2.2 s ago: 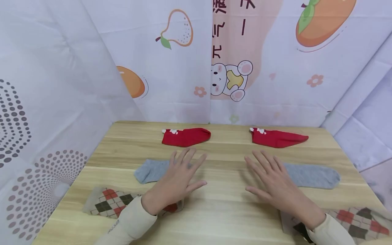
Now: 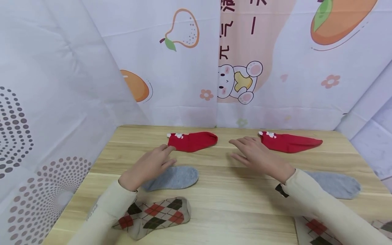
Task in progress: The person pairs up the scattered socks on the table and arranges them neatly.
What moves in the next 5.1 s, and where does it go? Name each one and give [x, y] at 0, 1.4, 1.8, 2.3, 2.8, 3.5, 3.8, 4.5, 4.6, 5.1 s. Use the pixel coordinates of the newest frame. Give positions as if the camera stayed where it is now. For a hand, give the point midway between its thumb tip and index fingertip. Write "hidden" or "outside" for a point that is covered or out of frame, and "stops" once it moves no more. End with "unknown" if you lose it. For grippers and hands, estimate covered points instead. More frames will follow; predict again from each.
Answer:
red sock with white decoration: [192, 142] [192, 142] [192, 142] [193, 141] [193, 142] [195, 140] [199, 142] [205, 148] [205, 149] [211, 156]
left hand: [174, 157] [169, 140] [170, 135] [169, 136] [169, 138] [168, 136] [169, 138] [174, 142] [175, 143] [183, 150]
right hand: [231, 151] [217, 141] [214, 137] [213, 138] [216, 140] [216, 139] [221, 141] [230, 148] [231, 148] [237, 155]

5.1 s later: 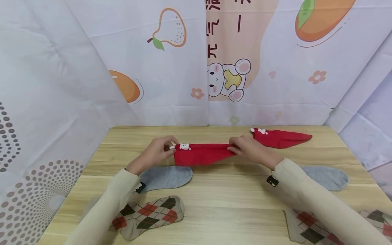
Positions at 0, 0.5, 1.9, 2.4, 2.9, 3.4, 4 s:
red sock with white decoration: [202, 154] [209, 162] [222, 183] [225, 189] [227, 195] [229, 198] [229, 199]
left hand: [175, 149] [179, 158] [191, 176] [195, 182] [199, 188] [199, 188] [201, 178]
right hand: [229, 152] [237, 161] [254, 182] [256, 185] [256, 190] [259, 193] [265, 178]

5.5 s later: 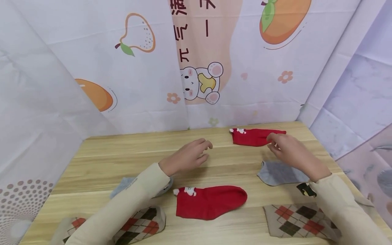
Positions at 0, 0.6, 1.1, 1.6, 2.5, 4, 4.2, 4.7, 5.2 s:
red sock with white decoration: [257, 137] [257, 137] [257, 137] [256, 136] [255, 139] [244, 144] [240, 145] [235, 150] [231, 156]
left hand: [209, 153] [225, 144] [236, 134] [241, 128] [233, 136] [220, 137] [217, 139] [210, 144] [204, 149]
right hand: [269, 147] [277, 138] [280, 133] [278, 127] [280, 135] [275, 140] [272, 140] [268, 146] [265, 152]

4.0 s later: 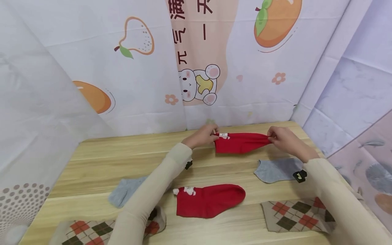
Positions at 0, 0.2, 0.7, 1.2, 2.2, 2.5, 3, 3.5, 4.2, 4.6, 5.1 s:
red sock with white decoration: [241, 143] [238, 144] [233, 149] [229, 154] [217, 170] [215, 177] [208, 186] [207, 193] [207, 198] stops
left hand: [218, 137] [215, 138] [208, 144] [202, 149] [187, 166] [184, 173] [176, 182] [176, 189] [184, 193] [199, 221] [200, 220]
right hand: [270, 139] [268, 139] [264, 145] [261, 150] [251, 166] [250, 171] [244, 180] [242, 186] [232, 189] [220, 213] [219, 215]

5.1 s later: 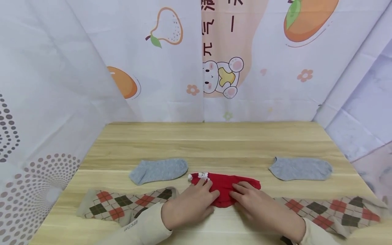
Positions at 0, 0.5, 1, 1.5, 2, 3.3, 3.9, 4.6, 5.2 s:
red sock with white decoration: [224, 188] [224, 184] [226, 175] [229, 162] [228, 153] [227, 132] stops
left hand: [214, 207] [213, 205] [215, 195] [218, 177] [219, 166] [221, 143] [218, 145] [212, 161] [213, 185]
right hand: [232, 204] [233, 199] [236, 187] [236, 173] [236, 163] [235, 138] [235, 136] [236, 146] [234, 159]

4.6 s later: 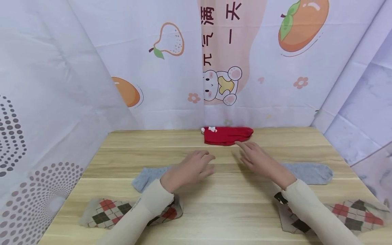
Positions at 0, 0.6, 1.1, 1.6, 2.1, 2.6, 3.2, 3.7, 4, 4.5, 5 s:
gray ankle sock: [152, 177] [152, 177] [152, 177] [152, 177] [152, 177] [153, 179] [156, 180] [158, 177] [159, 177] [162, 172] [167, 168]
left hand: [213, 166] [215, 190] [188, 179] [160, 170] [143, 165] [136, 174] [136, 177] [139, 173] [138, 172] [141, 168] [149, 163]
right hand: [237, 150] [235, 164] [223, 167] [203, 169] [190, 171] [184, 175] [186, 181] [190, 177] [190, 175] [195, 170] [199, 167]

